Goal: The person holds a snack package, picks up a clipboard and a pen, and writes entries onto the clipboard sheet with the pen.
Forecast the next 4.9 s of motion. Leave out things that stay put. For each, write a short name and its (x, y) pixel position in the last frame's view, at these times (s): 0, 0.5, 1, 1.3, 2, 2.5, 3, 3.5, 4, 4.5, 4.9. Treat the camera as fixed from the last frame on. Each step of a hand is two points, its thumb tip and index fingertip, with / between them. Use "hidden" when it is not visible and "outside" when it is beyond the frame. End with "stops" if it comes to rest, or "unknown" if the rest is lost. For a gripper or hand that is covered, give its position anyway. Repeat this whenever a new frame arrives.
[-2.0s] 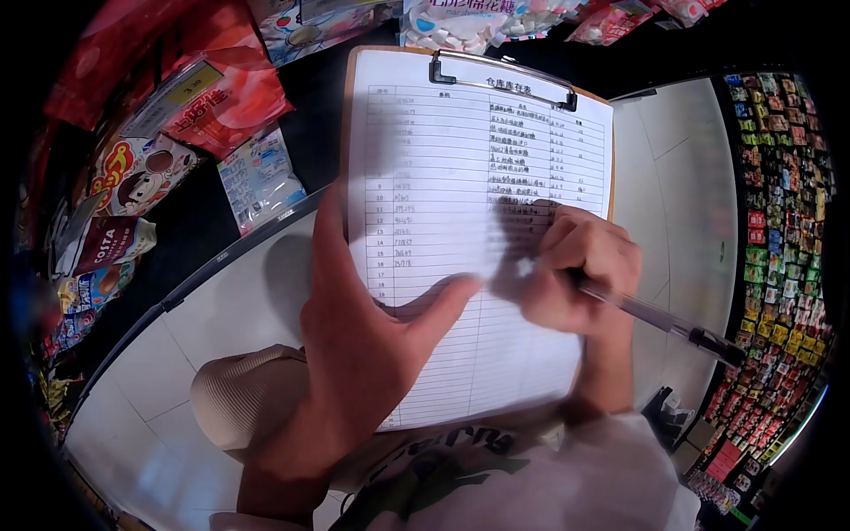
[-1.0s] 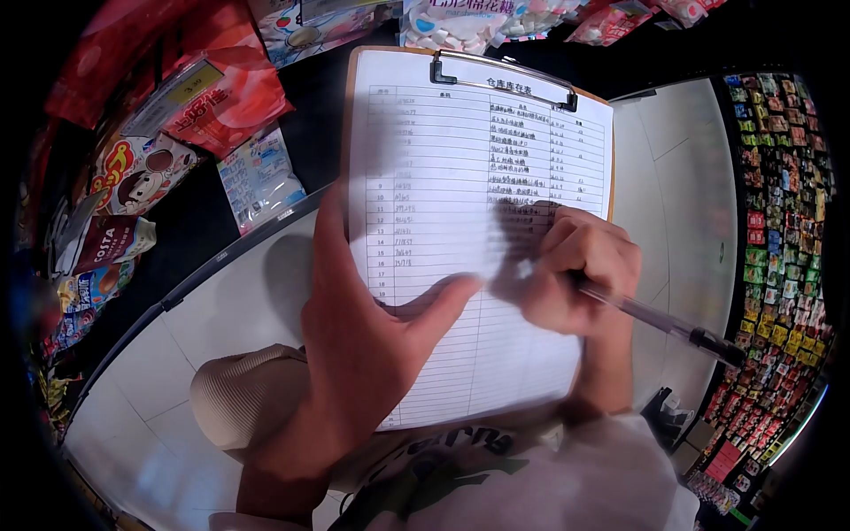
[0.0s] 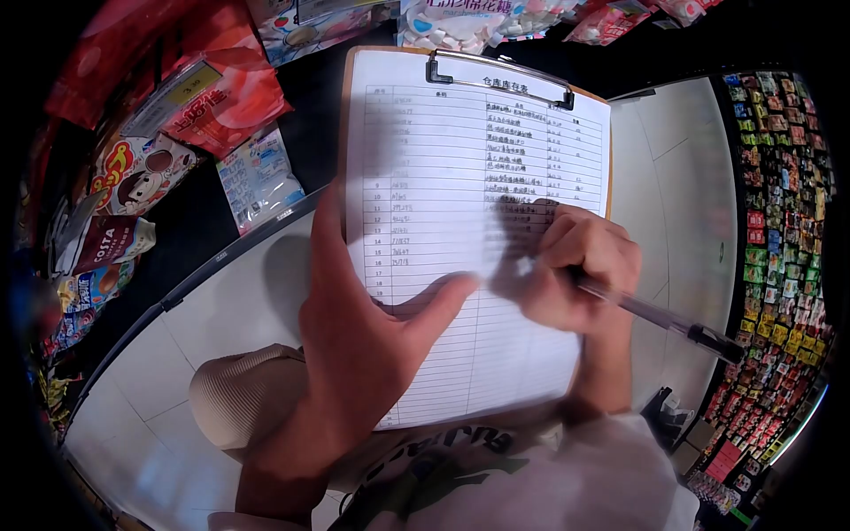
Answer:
clear pen with black cap: (644, 311) (645, 310) (645, 308) (649, 307) (649, 306) (647, 306) (646, 303) (647, 305) (653, 308) (668, 315) (658, 306)
right hand: (532, 257)/(562, 264) (533, 258)/(562, 265) (533, 257)/(563, 265) (535, 257)/(565, 263) (534, 257)/(564, 263) (536, 255)/(565, 261) (535, 254)/(563, 260) (536, 256)/(567, 263) (544, 260)/(576, 267) (557, 268)/(586, 275) (540, 259)/(573, 267)

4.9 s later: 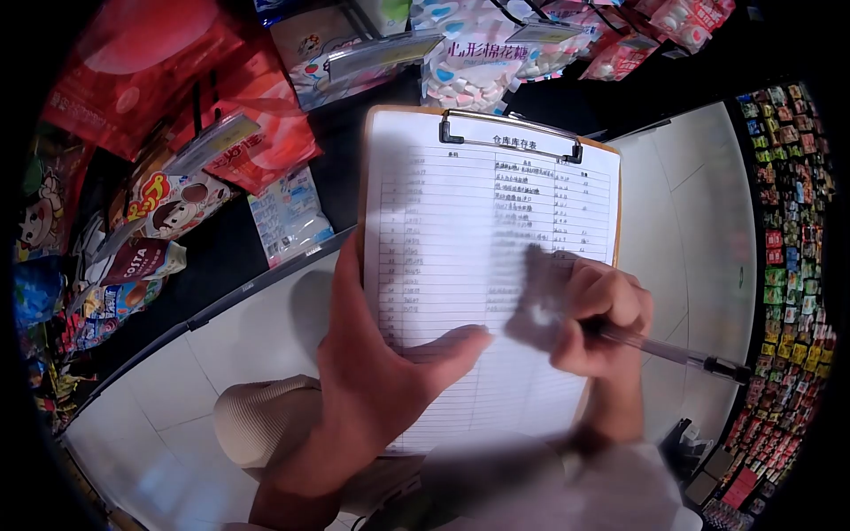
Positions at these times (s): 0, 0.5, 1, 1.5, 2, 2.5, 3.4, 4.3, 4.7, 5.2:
clear pen with black cap: (659, 349) (656, 345) (658, 348) (655, 356) (645, 362) (644, 363) (644, 355) stops
left hand: (478, 332)/(370, 222) (466, 333)/(343, 227) (466, 338)/(346, 235) (467, 343)/(347, 241) (459, 342)/(345, 241) (460, 345)/(347, 241) (462, 339)/(348, 240) stops
right hand: (553, 309)/(582, 316) (542, 299)/(573, 305) (541, 305)/(572, 309) (546, 312)/(577, 319) (533, 314)/(567, 320) (532, 313)/(565, 319) (535, 306)/(566, 315) (535, 300)/(565, 308) (530, 305)/(562, 311) (529, 305)/(561, 310)

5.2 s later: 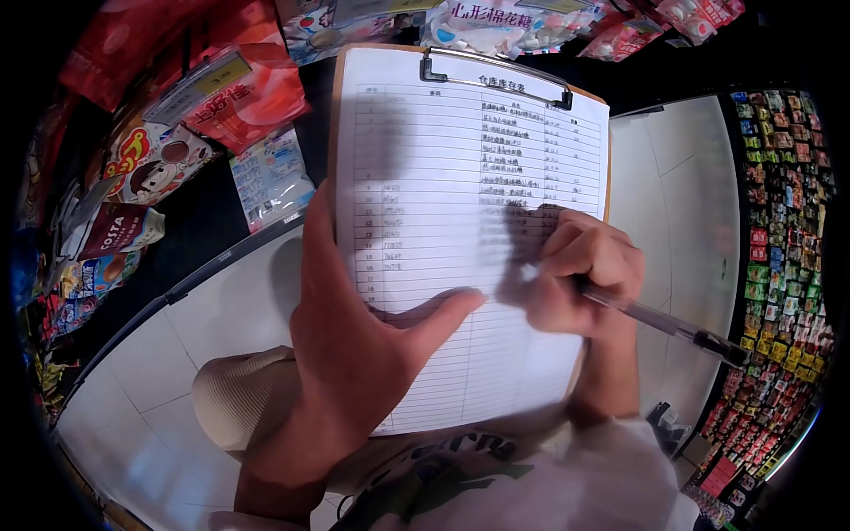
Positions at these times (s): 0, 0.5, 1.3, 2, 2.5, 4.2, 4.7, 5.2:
right hand: (530, 261)/(563, 268) (530, 260)/(567, 267) (539, 256)/(575, 266) (547, 263)/(580, 273) (547, 261)/(580, 273) (538, 256)/(569, 264) (536, 256)/(569, 264) (531, 257)/(566, 265)

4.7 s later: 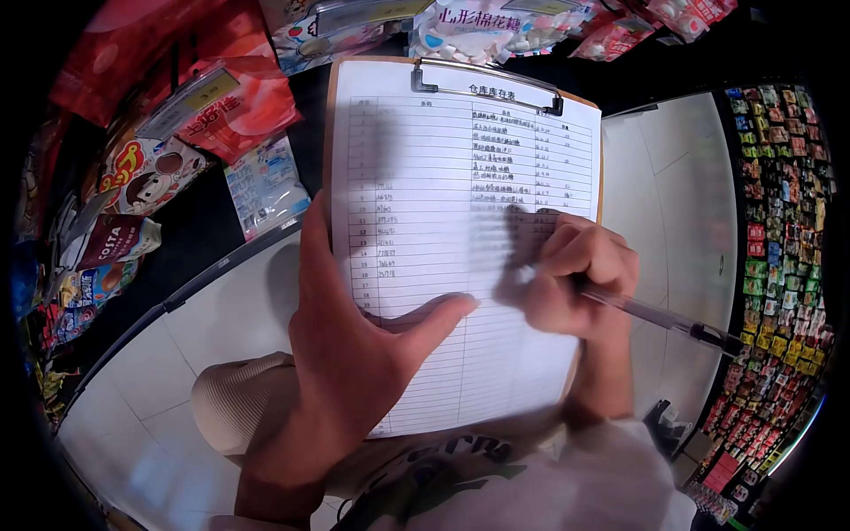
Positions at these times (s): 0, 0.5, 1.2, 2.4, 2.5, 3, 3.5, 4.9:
wooden clipboard with inventory sheet: (464, 243) (462, 243) (463, 242) (474, 243) (475, 243) (492, 248) (517, 264) (509, 265)
clear pen with black cap: (643, 312) (640, 313) (642, 311) (677, 305) (688, 302) (704, 292) (692, 245) (668, 229)
left hand: (453, 300)/(336, 190) (449, 298)/(333, 193) (446, 296)/(336, 192) (455, 299)/(335, 190) (455, 300)/(335, 192) (477, 304)/(358, 191) (494, 313)/(392, 201) (482, 314)/(381, 203)
right hand: (527, 264)/(560, 271) (522, 265)/(557, 273) (525, 265)/(560, 273) (608, 262)/(626, 264) (638, 265)/(649, 265) (700, 261)/(690, 244) (690, 203)/(679, 188) (644, 181)/(648, 174)

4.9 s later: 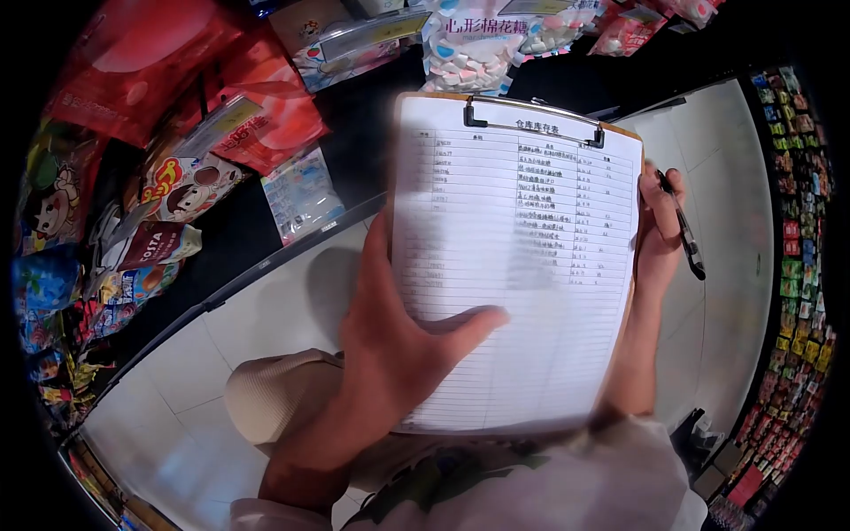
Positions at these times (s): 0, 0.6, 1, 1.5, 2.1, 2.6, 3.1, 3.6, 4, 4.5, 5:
wooden clipboard with inventory sheet: (515, 265) (563, 249) (579, 260) (423, 315) (406, 324) (419, 315) (454, 307) (446, 264) (463, 247) (463, 242) (470, 262)
clear pen with black cap: (683, 226) (709, 251) (724, 246) (736, 225) (707, 382) (705, 352) (721, 348) (707, 333) (683, 323) (685, 308) (711, 328)
left hand: (488, 312)/(392, 210) (501, 362)/(463, 246) (466, 370)/(460, 265) (407, 361)/(403, 279) (397, 370)/(389, 279) (407, 368)/(401, 284) (443, 383)/(436, 302) (425, 395)/(427, 315) (437, 376)/(437, 308) (438, 364)/(437, 295) (445, 372)/(454, 286)
right hand: (654, 177)/(661, 169) (675, 184)/(664, 175) (688, 190)/(674, 167) (737, 202)/(709, 159) (687, 328)/(671, 307) (711, 315)/(664, 306) (720, 310)/(684, 318) (725, 320)/(703, 329) (732, 337)/(690, 311) (731, 320)/(684, 293) (668, 296)/(687, 278)

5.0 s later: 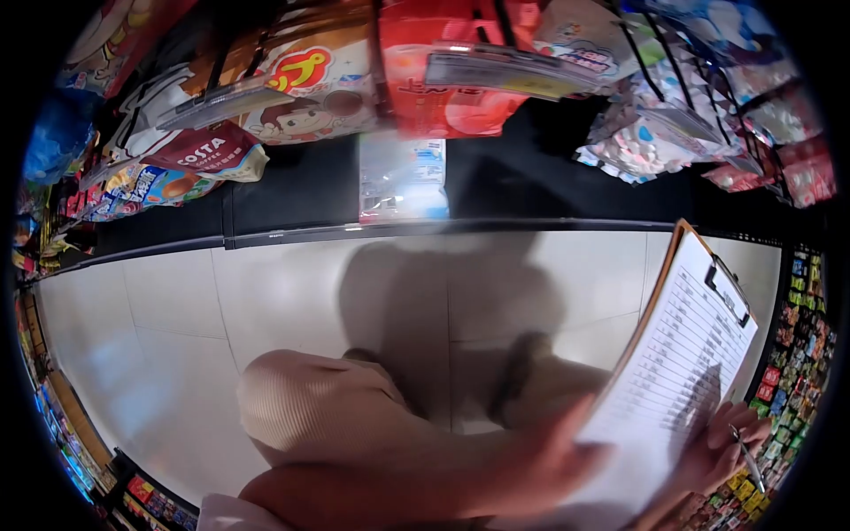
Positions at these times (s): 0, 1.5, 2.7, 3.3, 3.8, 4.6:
wooden clipboard with inventory sheet: (664, 385) (677, 406) (670, 394) stops
clear pen with black cap: (748, 459) (719, 478) (723, 462) stops
left hand: (619, 465)/(630, 392) (624, 449)/(642, 379) (619, 438)/(631, 363) (619, 433)/(628, 359) (622, 433)/(631, 364) (623, 430)/(632, 366)
right hand: (739, 438)/(745, 428) (691, 442)/(704, 445) (693, 421)/(703, 428) (690, 419)/(700, 427) stops

